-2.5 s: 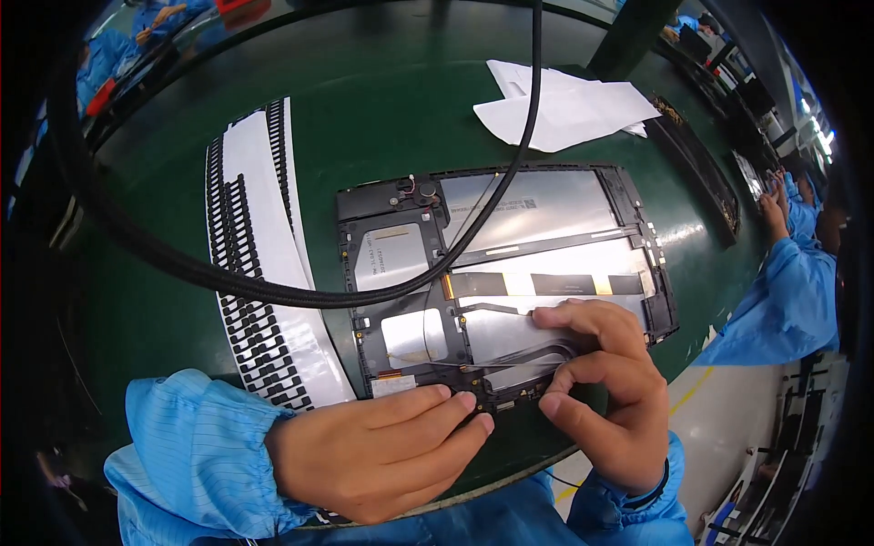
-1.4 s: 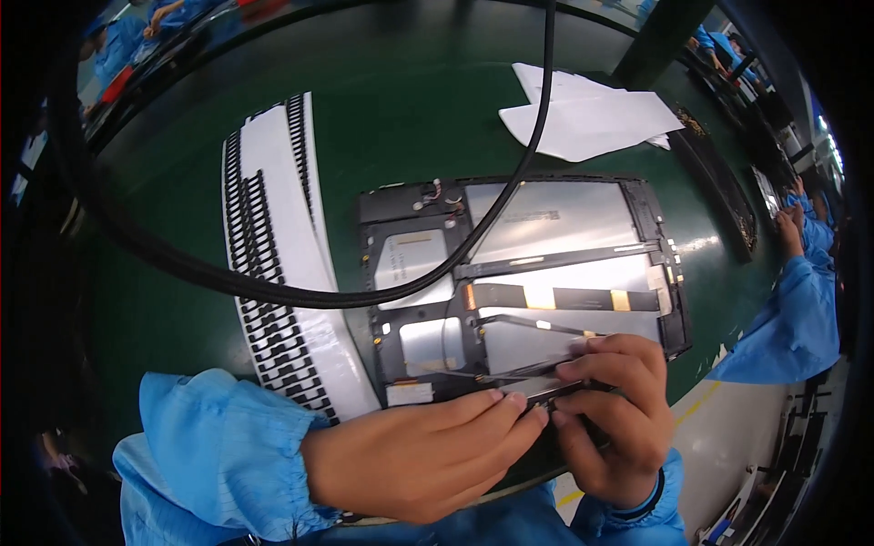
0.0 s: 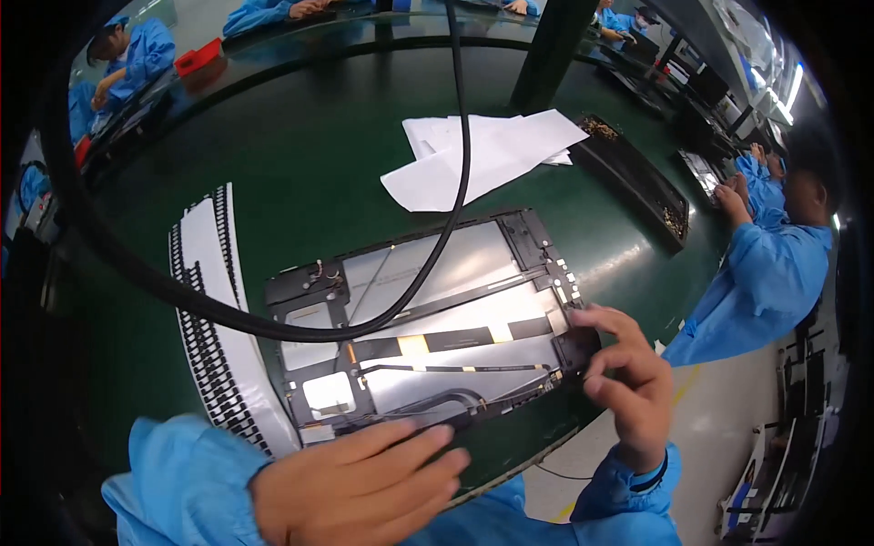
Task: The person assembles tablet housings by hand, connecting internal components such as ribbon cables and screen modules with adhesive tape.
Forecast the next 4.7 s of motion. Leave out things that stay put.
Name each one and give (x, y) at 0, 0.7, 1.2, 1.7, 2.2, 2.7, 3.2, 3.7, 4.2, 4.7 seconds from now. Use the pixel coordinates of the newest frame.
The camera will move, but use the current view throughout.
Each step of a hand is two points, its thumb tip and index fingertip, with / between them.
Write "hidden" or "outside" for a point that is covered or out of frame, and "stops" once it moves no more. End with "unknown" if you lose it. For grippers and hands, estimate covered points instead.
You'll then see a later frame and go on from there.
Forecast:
open black tablet housing: (423, 332) (432, 322) (437, 319) (432, 320) (434, 317) (448, 326) (437, 284) (181, 309) (149, 306) (131, 303)
white sheets of black adhesive tape pieces: (218, 328) (218, 328) (218, 328) (218, 328) (218, 328) (218, 328) (218, 328) (218, 328) (218, 328) (237, 356)
left hand: (413, 506)/(435, 484) (466, 457)/(487, 432) (500, 443)/(521, 402) (497, 443)/(516, 409) (489, 441)/(502, 421) (394, 258)/(371, 236) (384, 254)/(360, 195) (148, 292)/(158, 287) (114, 291)/(125, 312) (283, 425)/(268, 366)
right hand: (587, 393)/(589, 387) (559, 393)/(561, 385) (566, 405)/(567, 385) (555, 401)/(559, 381) (553, 393)/(559, 383) (476, 459)/(502, 416) (478, 408)/(528, 343) (237, 369)/(260, 265) (159, 328)/(175, 279) (393, 286)/(389, 271)

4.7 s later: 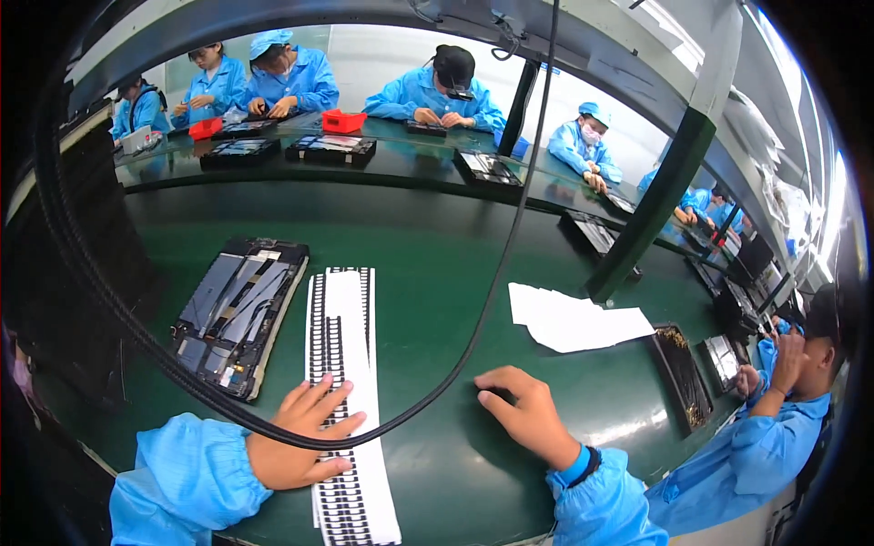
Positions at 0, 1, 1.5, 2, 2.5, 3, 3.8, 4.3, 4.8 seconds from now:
open black tablet housing: (597, 242) (579, 241) (546, 243) (538, 237) (517, 233) (504, 226) (544, 307) (493, 407) (468, 410)
white sheets of black adhesive tape pieces: (344, 403) (396, 293) (396, 293) (396, 293) (396, 293) (396, 293) (396, 293) (341, 426) (359, 423)
left hand: (348, 468)/(356, 420) (466, 378)/(482, 345) (490, 289)/(487, 263) (520, 263)/(494, 253) (476, 244)/(473, 246) (479, 242)/(453, 220) (450, 356)/(449, 266) (348, 519)/(350, 455) (356, 422)/(352, 381)
right hand: (481, 399)/(479, 387) (630, 269)/(628, 271) (611, 259)/(602, 260) (545, 265)/(543, 250) (486, 261)/(485, 246) (547, 227)/(563, 241) (665, 347)/(643, 336) (599, 402)/(591, 393) (407, 366)/(411, 362)

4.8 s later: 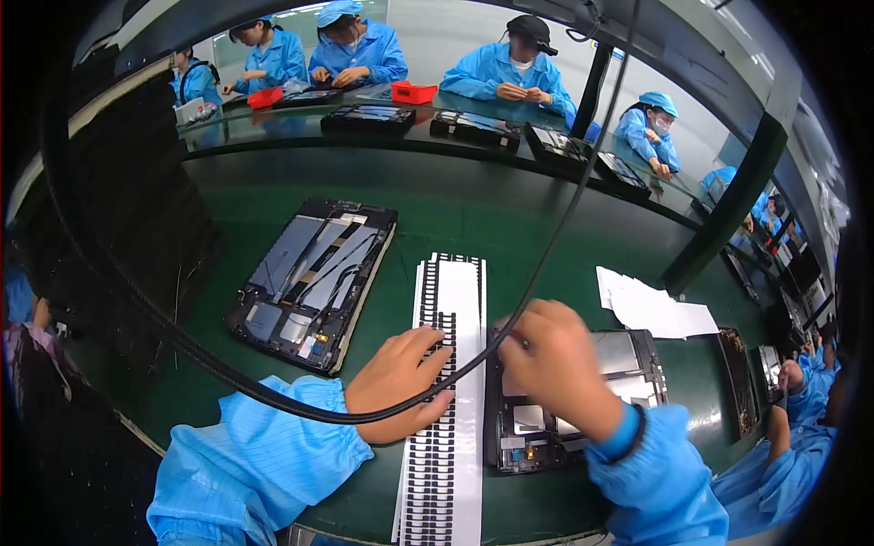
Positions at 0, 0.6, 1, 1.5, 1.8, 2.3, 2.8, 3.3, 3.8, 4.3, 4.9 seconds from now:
left hand: (445, 398)/(446, 354) (447, 394)/(448, 346) (454, 399)/(453, 353) (433, 395)/(443, 347) (441, 396)/(447, 346) (429, 499)/(451, 483) (512, 506)/(534, 494) (513, 509)/(530, 499) (538, 493)/(555, 481) (537, 490)/(553, 482) (513, 501)/(538, 483)
right hand: (510, 342)/(513, 338) (461, 303)/(472, 306) (468, 322)/(477, 325) (446, 312)/(463, 308) (445, 312)/(456, 311) (683, 365)/(677, 373) (602, 474)/(606, 469) (594, 474)/(600, 468) (599, 476)/(605, 467) (591, 483)/(600, 463) (600, 472)/(603, 457)

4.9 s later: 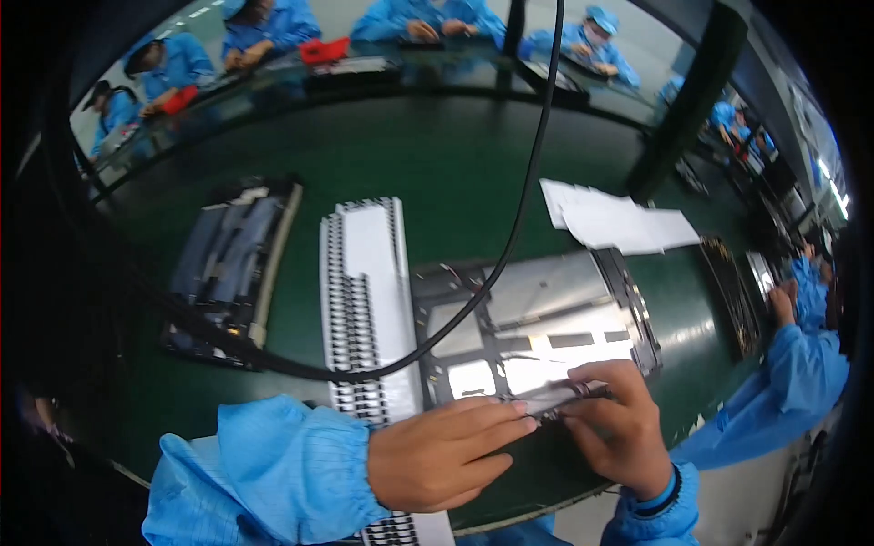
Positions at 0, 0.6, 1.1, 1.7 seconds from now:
open black tablet housing: (535, 334) (525, 339) (525, 339) (571, 318)
left hand: (479, 473)/(501, 451) (383, 366)/(375, 298) (353, 371)/(359, 314) (579, 453)/(590, 428)
right hand: (577, 425)/(576, 410) (374, 276)/(393, 273) (552, 225)/(557, 232) (657, 398)/(660, 391)

